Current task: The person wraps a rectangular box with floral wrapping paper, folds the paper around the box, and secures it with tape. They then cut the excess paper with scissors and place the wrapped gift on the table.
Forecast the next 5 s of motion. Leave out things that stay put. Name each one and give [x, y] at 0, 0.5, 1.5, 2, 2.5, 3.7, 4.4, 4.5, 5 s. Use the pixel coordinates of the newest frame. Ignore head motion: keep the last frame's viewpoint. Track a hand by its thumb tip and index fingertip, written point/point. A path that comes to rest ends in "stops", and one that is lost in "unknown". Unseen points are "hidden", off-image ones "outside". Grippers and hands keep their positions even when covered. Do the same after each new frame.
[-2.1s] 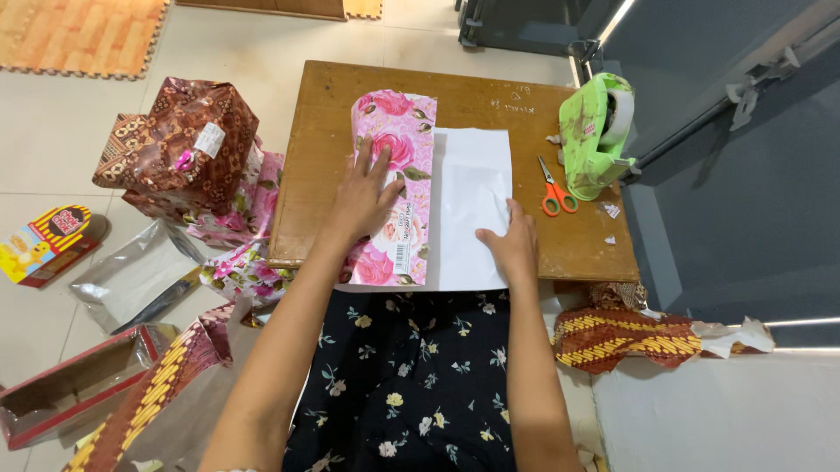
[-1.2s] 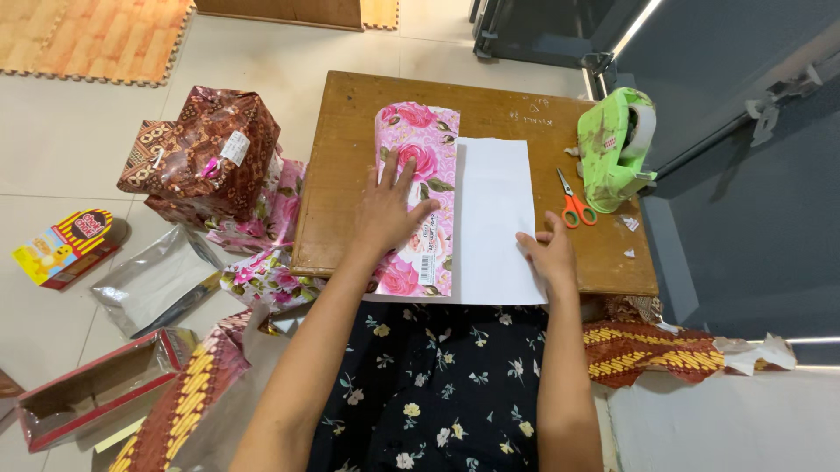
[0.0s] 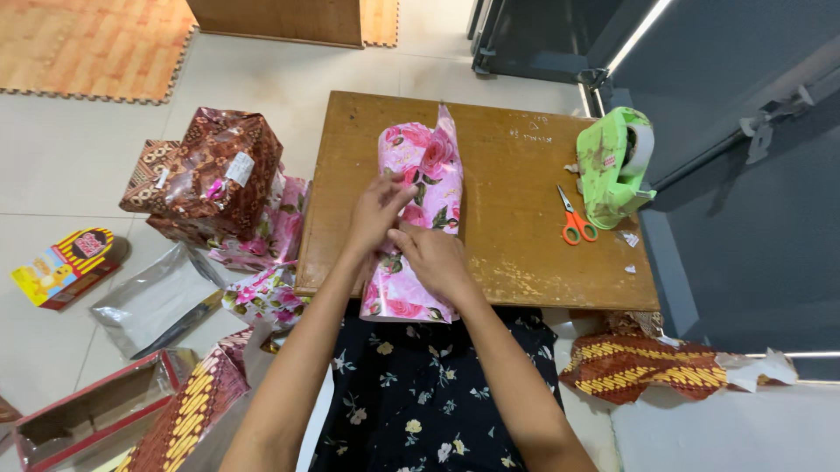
box in pink floral wrapping paper: [416, 220] [454, 241] [415, 236] [418, 235] [420, 241] [417, 240] [419, 238] [420, 238] [413, 228]
left hand: [412, 193]/[407, 196] [459, 219]/[461, 203] [429, 214]/[420, 206] [429, 212]/[419, 207] [307, 216]/[300, 212] [388, 216]/[392, 198] [390, 215]/[396, 200] [393, 214]/[397, 197] [396, 210]/[386, 206]
right hand: [389, 238]/[393, 230] [468, 254]/[467, 240] [518, 227]/[514, 235] [524, 220]/[534, 213] [419, 235]/[418, 204] [428, 229]/[438, 205] [413, 214]/[428, 204] [414, 214]/[428, 207] [533, 168]/[528, 163]

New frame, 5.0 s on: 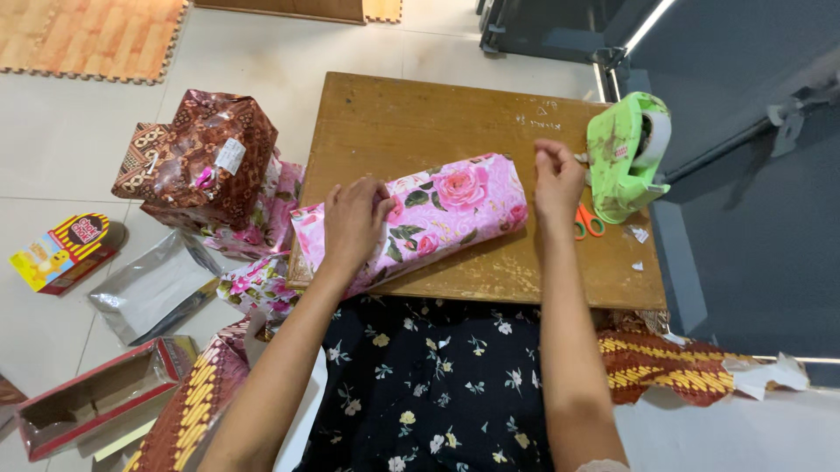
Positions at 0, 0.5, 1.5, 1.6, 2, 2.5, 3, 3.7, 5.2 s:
box in pink floral wrapping paper: [412, 220] [416, 227] [430, 229] [430, 229] [432, 230] [428, 232] [423, 240] [424, 227] [415, 216]
left hand: [394, 202]/[384, 197] [398, 209]/[400, 201] [391, 212]/[375, 201] [392, 213]/[374, 202] [390, 206]/[375, 198] [387, 203]/[376, 197] [359, 194]/[357, 190] [340, 192]/[334, 180] [420, 194]/[399, 155]
right hand: [539, 154]/[533, 148] [526, 203]/[509, 201] [530, 217]/[521, 203] [533, 217]/[523, 203] [534, 222]/[519, 213] [528, 228]/[518, 221] [411, 245]/[406, 212] [410, 226]/[418, 191] [660, 175]/[653, 178]

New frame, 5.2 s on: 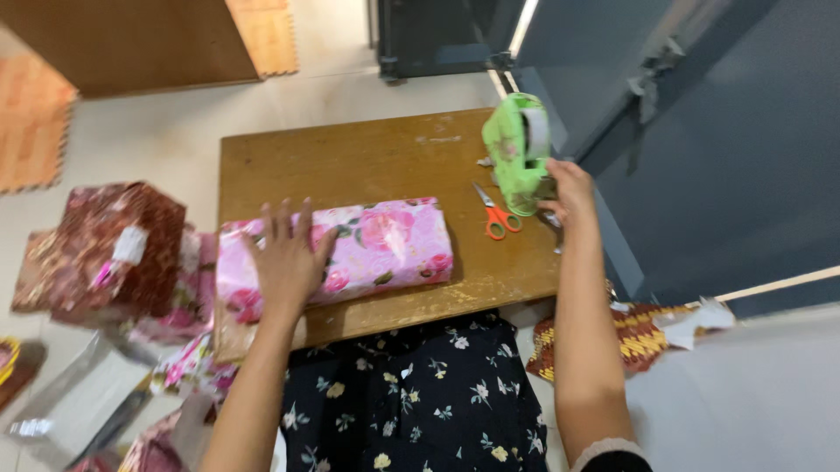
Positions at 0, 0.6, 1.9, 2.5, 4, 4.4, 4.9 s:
box in pink floral wrapping paper: [337, 254] [347, 258] [357, 249] [361, 254] [345, 254] stops
left hand: [336, 233]/[306, 200] [343, 233]/[315, 203] [308, 237]/[216, 228] [279, 246]/[245, 230] [316, 239]/[304, 207] [348, 242]/[327, 211] [353, 238]/[324, 206]
right hand: [557, 163]/[553, 166] [517, 206]/[519, 196] [437, 263]/[428, 243] [439, 260]/[427, 241] [361, 243]/[357, 213] [375, 233]/[389, 207] [386, 215]/[398, 207]

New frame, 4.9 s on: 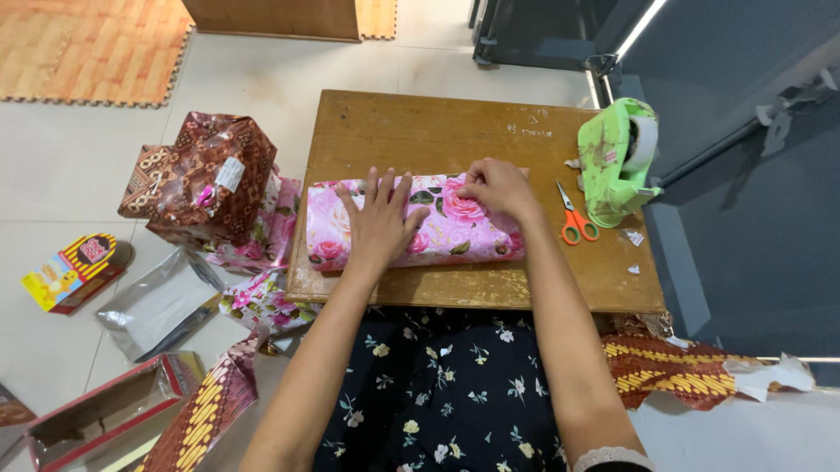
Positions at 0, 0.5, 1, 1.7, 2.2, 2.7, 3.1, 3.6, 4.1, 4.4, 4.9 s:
box in pink floral wrapping paper: [416, 223] [409, 221] [416, 217] [414, 212] [419, 213] [421, 215] [419, 216] [421, 216] [422, 216] [417, 216] [419, 256]
left hand: [426, 209]/[404, 173] [433, 219]/[428, 180] [441, 220]/[437, 184] [436, 214]/[432, 179] [433, 212]/[429, 178] [420, 211]/[415, 178] [422, 216]/[414, 178] [424, 217]/[416, 179] [424, 218]/[416, 181] [416, 200]/[400, 170] [421, 253]/[367, 195]
right hand: [460, 194]/[473, 189] [454, 189]/[465, 186] [646, 198]/[657, 196] [652, 183]/[645, 184] [645, 209]/[654, 207] [504, 203]/[498, 148] [440, 192]/[385, 145] [421, 184]/[376, 151] [437, 155]/[431, 84] [505, 248]/[516, 243] [432, 286]/[485, 222]

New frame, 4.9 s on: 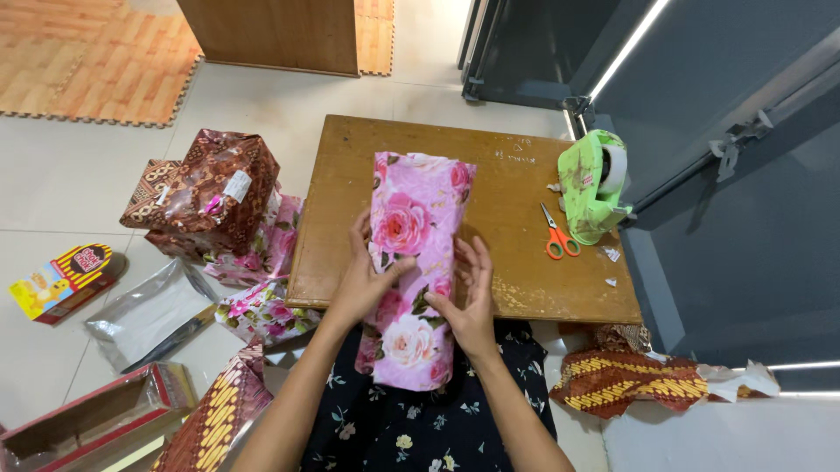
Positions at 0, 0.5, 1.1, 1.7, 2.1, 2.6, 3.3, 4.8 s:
box in pink floral wrapping paper: [413, 269] [460, 210] [457, 235] [455, 242] [449, 251] [451, 248] [448, 256] [464, 226]
left hand: [416, 266]/[367, 211] [439, 255]/[390, 189] [422, 239]/[421, 237] [422, 232]/[397, 205] [423, 226]/[432, 190] [436, 265]/[434, 225] [405, 266]/[415, 234] [453, 273]/[483, 219]
right hand: [426, 296]/[475, 239] [457, 264]/[533, 207] [479, 263]/[502, 231] [495, 250]/[551, 186] [491, 235]/[492, 193] [503, 218]/[494, 225] [479, 282]/[467, 246] [614, 226]/[619, 226]

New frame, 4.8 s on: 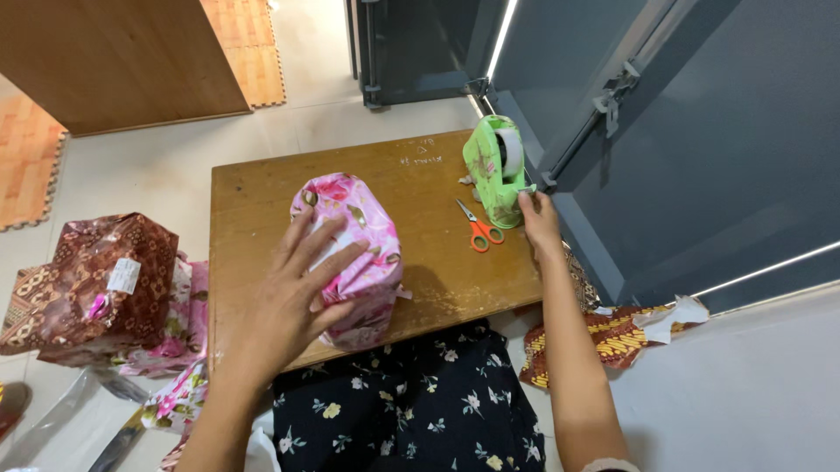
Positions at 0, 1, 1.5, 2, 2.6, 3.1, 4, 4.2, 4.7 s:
box in pink floral wrapping paper: [352, 256] [349, 256] [354, 259] [357, 256] [374, 257] [353, 374] [348, 309] [348, 283] [333, 243]
left hand: [358, 305]/[366, 244] [359, 306]/[365, 244] [370, 309]/[374, 245] [364, 305]/[375, 245] [370, 311]/[377, 258] [275, 333]/[322, 317] [373, 314]/[339, 236] [330, 307]/[271, 214] [335, 337]/[230, 216]
right hand: [524, 192]/[530, 190] [524, 205]/[529, 207] [441, 194]/[442, 193] [363, 221]/[380, 208] [388, 234]/[385, 172] [381, 339]/[357, 303] [384, 284]/[399, 255] [376, 288]/[432, 222] [364, 294]/[438, 211]

